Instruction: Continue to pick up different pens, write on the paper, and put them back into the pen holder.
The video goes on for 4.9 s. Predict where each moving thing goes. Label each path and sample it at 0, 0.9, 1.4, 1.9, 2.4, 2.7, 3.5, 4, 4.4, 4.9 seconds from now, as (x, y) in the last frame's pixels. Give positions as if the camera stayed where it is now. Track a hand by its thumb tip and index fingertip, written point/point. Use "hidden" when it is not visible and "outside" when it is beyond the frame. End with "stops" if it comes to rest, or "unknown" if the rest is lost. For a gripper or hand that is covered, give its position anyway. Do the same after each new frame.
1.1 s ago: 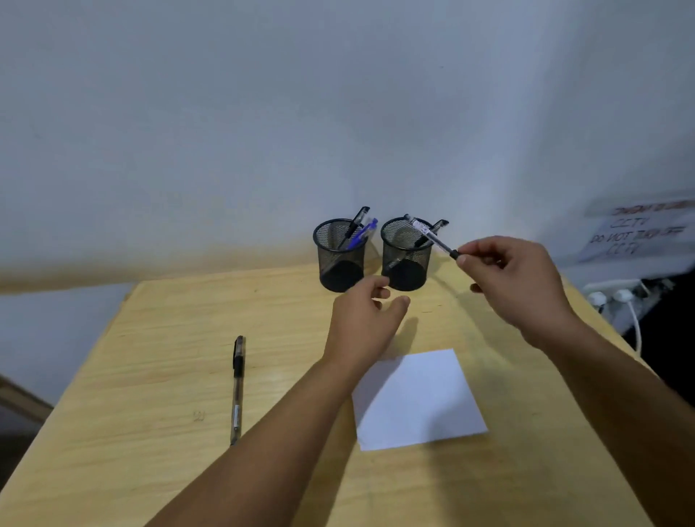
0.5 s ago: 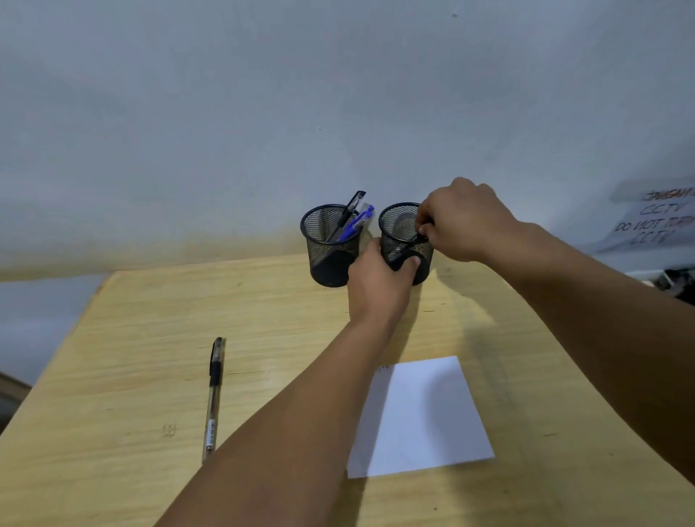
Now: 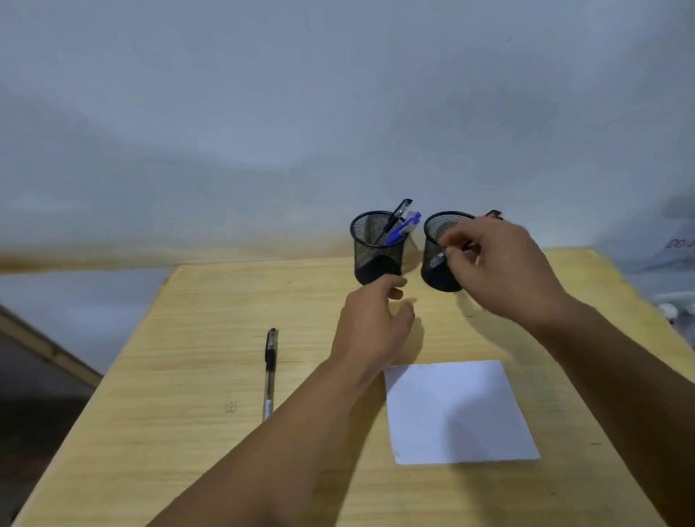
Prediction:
clear pen with black grip: (269, 380) (281, 380) (392, 386) (454, 383) (477, 393) (490, 419) (495, 352) (493, 354) (498, 350) (523, 341)
pen cap with black clip: (271, 340) (263, 365) (359, 383) (384, 359) (337, 358) (341, 359) (356, 362) stops
left hand: (408, 303)/(406, 278) (259, 364)/(274, 354) (357, 387)/(368, 377) (374, 367)/(385, 357) (328, 366)/(338, 362) (340, 373)/(339, 346) (414, 453)/(399, 386) stops
right hand: (454, 247)/(440, 244) (299, 394)/(284, 384) (373, 387)/(367, 392) (417, 388)/(443, 410) (464, 389)/(451, 392) (474, 389)/(459, 373) (448, 360)/(452, 358) (447, 359)/(452, 362) (449, 357)/(453, 363) (469, 339)/(473, 344)

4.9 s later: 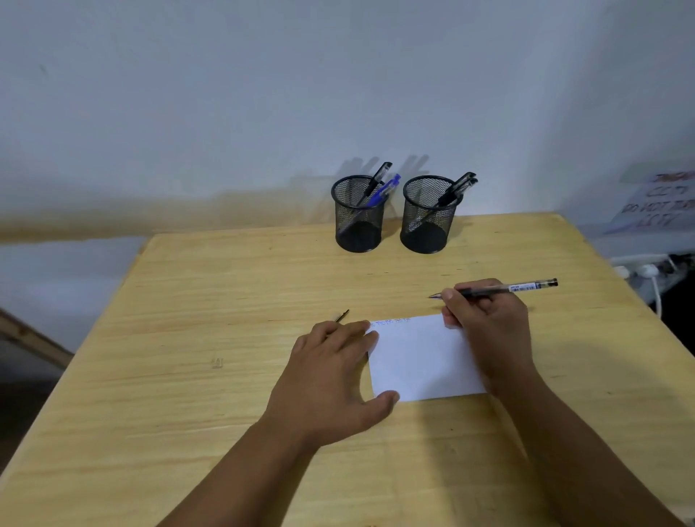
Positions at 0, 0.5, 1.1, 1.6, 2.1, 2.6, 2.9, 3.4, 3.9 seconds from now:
clear pen with black grip: (495, 289) (502, 321) (494, 330) (517, 340) (521, 349) (560, 374) (632, 412) outside outside
pen cap with black clip: (341, 317) (334, 323) (398, 328) (423, 335) (433, 338) (473, 354) (541, 385) outside outside
left hand: (397, 396)/(381, 334) (331, 328)/(333, 324) (383, 330)/(397, 323) (409, 335)/(421, 327) (421, 341)/(433, 331) (468, 354)/(478, 346) (528, 382)/(543, 377) outside outside
right hand: (447, 290)/(450, 294) (446, 325)/(454, 318) (450, 329)/(454, 321) (475, 337)/(478, 327) (479, 345)/(482, 336) (511, 361)/(514, 353) (609, 408)/(571, 386) outside outside

